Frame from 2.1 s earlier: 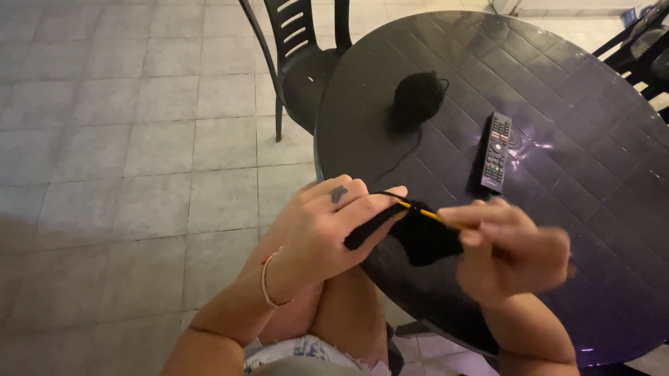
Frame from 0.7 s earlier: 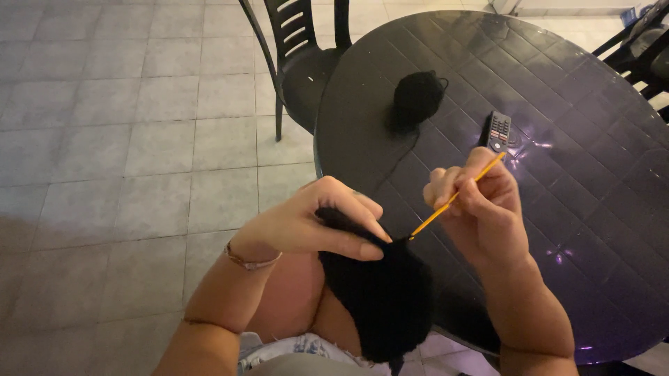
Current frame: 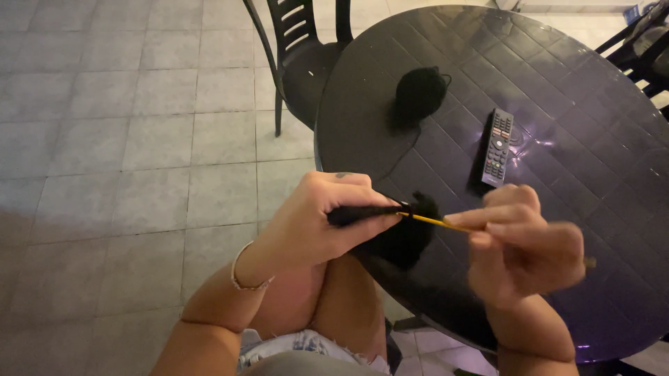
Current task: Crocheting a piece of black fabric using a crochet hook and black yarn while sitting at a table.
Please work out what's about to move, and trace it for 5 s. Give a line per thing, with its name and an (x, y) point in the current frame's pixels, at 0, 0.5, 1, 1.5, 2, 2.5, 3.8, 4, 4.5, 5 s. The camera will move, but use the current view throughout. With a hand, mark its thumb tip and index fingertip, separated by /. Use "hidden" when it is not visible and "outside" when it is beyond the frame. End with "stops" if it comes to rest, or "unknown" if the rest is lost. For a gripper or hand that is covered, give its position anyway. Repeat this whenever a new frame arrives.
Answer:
yellow crochet hook: (486, 236) (426, 245) (464, 220) (463, 206) (439, 229) (471, 196) (492, 236) (452, 253) (457, 218) (487, 205)
black crocheted fabric piece: (399, 232) (404, 217) (413, 238) (412, 232) (407, 218) (414, 263) (401, 226) (387, 207) (417, 224) (406, 230)
left hand: (395, 222)/(405, 211) (397, 216)/(402, 202) (396, 222)/(402, 217) (399, 223)/(396, 215) (400, 216)/(412, 199) (405, 241)/(394, 240) (402, 218)/(405, 216) (399, 206)/(402, 197) (409, 218)/(418, 198) (396, 221)/(401, 214)
right hand: (477, 229)/(492, 235) (421, 240)/(433, 250) (469, 224)/(492, 224) (469, 206)/(479, 207) (430, 228)/(448, 241) (479, 193)/(483, 192) (481, 229)/(493, 236) (444, 252)/(451, 265) (452, 223)/(471, 225) (489, 198)/(502, 202)

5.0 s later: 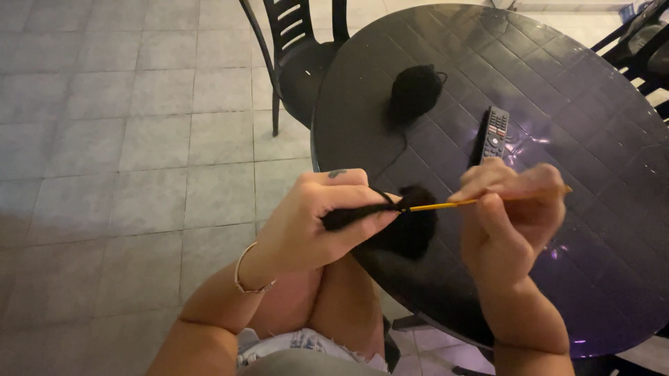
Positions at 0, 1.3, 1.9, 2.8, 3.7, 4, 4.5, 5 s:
yellow crochet hook: (481, 201) (471, 222) (436, 208) (426, 170) (396, 53) (492, 93) (474, 131) (467, 123)
black crocheted fabric piece: (401, 226) (394, 294) (380, 284) (383, 228) (384, 158) (426, 167) (411, 175) (398, 168)
left hand: (391, 217)/(396, 210) (394, 272)/(386, 266) (389, 273)/(377, 269) (375, 196)/(375, 202) (335, 94)/(346, 119) (438, 107)/(439, 126) (414, 133)/(410, 145) (383, 122)/(391, 141)
right hand: (483, 194)/(496, 197) (480, 223)/(487, 218) (445, 197)/(453, 203) (387, 203)/(402, 192) (409, 225)/(444, 132) (499, 193)/(540, 95) (439, 131)/(430, 131) (470, 110)/(473, 116)

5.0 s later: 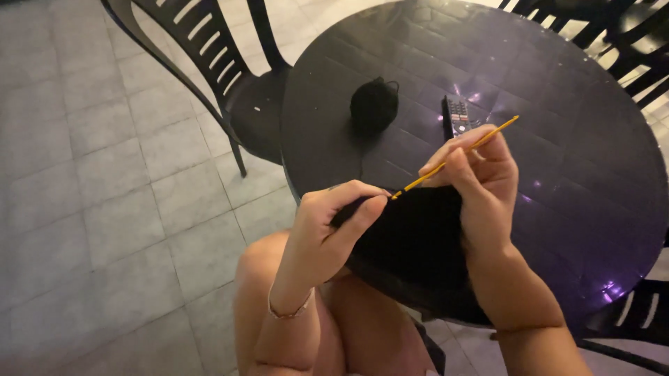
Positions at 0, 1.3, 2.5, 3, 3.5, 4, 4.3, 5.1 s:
yellow crochet hook: (454, 159) (420, 230) (448, 256) (450, 217) (465, 190) (431, 188) (414, 196) (472, 241)
black crocheted fabric piece: (410, 236) (384, 234) (392, 235) (405, 261) (399, 281) (389, 298) (394, 263) (394, 249)
left hand: (379, 196)/(391, 207) (392, 219)/(393, 202) (370, 206)/(380, 197) (396, 242)/(399, 217) (392, 254)/(393, 246) (383, 257)/(385, 251) (380, 227)/(381, 228) (367, 215)/(376, 215)
right hand: (454, 148)/(457, 149) (397, 223)/(419, 232) (430, 239)/(450, 257) (450, 224)/(468, 214) (472, 190)/(470, 184) (435, 175)/(442, 189) (419, 189)/(421, 198) (455, 238)/(464, 229)

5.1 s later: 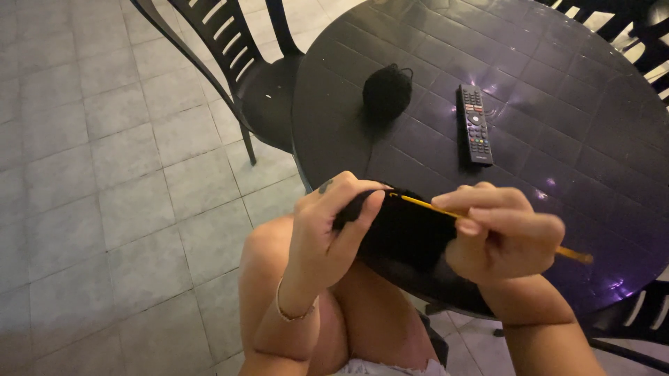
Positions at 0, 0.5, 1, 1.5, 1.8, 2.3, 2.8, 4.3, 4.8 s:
yellow crochet hook: (483, 223) (436, 217) (499, 195) (455, 243) (432, 226) (478, 195) (460, 183) (408, 222) (457, 206)
black crocheted fabric piece: (403, 230) (393, 219) (411, 245) (405, 224) (390, 220) (407, 250) (389, 296) (385, 212) (394, 237)
left hand: (378, 194)/(386, 196) (389, 200)/(394, 196) (379, 206)/(395, 205) (389, 193)/(385, 172) (398, 214)/(399, 189) (394, 231)/(392, 223) (388, 249)/(391, 247) (384, 194)/(379, 188) (364, 199)/(383, 195)
right hand: (466, 220)/(475, 212) (422, 213)/(428, 224) (504, 187)/(502, 188) (446, 236)/(455, 239) (426, 224)/(438, 229) (484, 193)/(483, 188) (464, 171)/(463, 181) (402, 225)/(410, 233) (454, 207)/(474, 207)

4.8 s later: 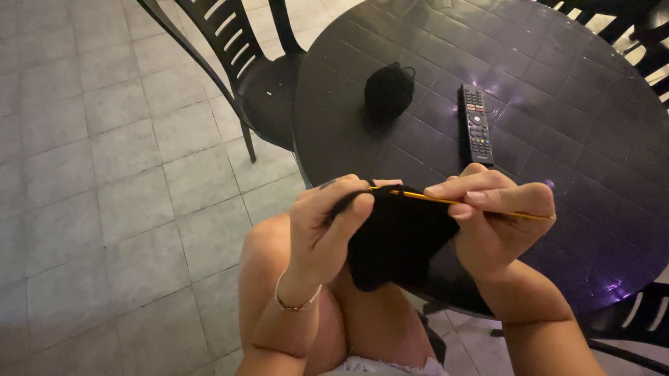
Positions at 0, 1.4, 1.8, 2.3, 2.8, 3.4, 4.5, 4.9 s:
yellow crochet hook: (460, 204) (448, 211) (462, 199) (465, 195) (422, 185) (478, 192) (452, 200) (466, 184)
black crocheted fabric piece: (397, 234) (406, 232) (403, 253) (377, 297) (386, 244) (397, 228) (395, 240) (403, 243)
left hand: (367, 196)/(386, 192) (395, 216)/(394, 198) (396, 231)/(386, 223) (377, 248)/(378, 248) (383, 216)/(383, 214) (361, 188)/(384, 190) (353, 191)/(379, 195) (351, 185)/(379, 195)
right hand: (458, 205)/(477, 205) (442, 216)/(458, 211) (468, 200)/(479, 195) (472, 192)/(476, 189) (431, 180)/(434, 187) (470, 186)/(490, 184) (454, 200)/(474, 202) (477, 174)/(485, 178)

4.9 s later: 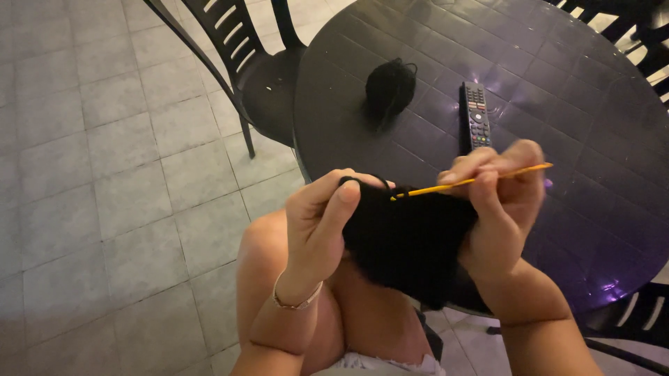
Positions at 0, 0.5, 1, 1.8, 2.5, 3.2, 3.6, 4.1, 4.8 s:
yellow crochet hook: (470, 182) (451, 235) (432, 223) (473, 187) (424, 186) (482, 211) (423, 235) (459, 202) (469, 207)
black crocheted fabric piece: (406, 240) (405, 212) (392, 223) (384, 272) (390, 246) (398, 222) (389, 208) (398, 236) (409, 233)
left hand: (354, 182)/(382, 192) (377, 192)/(378, 169) (395, 206)/(394, 182) (385, 230)/(391, 230) (388, 210)/(391, 207) (368, 188)/(383, 194) (376, 186)/(375, 183) (366, 197)/(386, 198) (385, 199)/(383, 173)
right hand: (482, 171)/(489, 176) (445, 223)/(459, 238) (419, 222)/(442, 234) (481, 186)/(488, 182) (434, 180)/(435, 185) (478, 208)/(501, 205) (419, 225)/(434, 243) (465, 204)/(484, 202) (478, 209)/(492, 206)

